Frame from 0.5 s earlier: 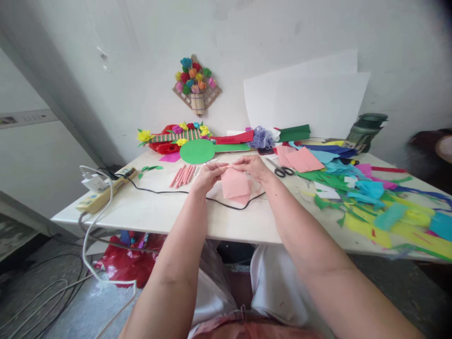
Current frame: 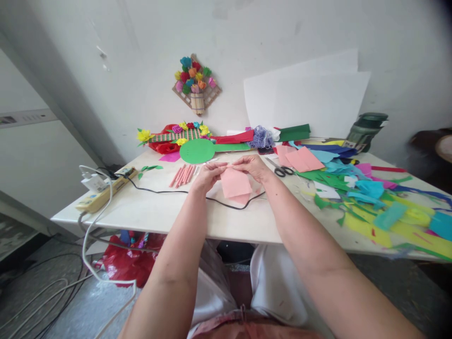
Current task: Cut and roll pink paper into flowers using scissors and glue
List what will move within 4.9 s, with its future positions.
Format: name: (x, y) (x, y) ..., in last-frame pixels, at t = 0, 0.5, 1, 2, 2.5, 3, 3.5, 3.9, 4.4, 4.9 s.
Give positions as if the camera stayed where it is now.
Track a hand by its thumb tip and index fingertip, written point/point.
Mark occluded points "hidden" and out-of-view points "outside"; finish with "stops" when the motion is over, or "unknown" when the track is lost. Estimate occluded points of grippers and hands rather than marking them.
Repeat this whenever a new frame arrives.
right hand: (232, 168)/(233, 165) (234, 168)/(234, 164) (234, 169)/(234, 166) (232, 166)/(233, 165) (232, 167)/(234, 165) (232, 168)/(234, 166) (237, 165)/(239, 164) (236, 159)/(236, 166) (228, 168)/(239, 172) (229, 168)/(235, 170)

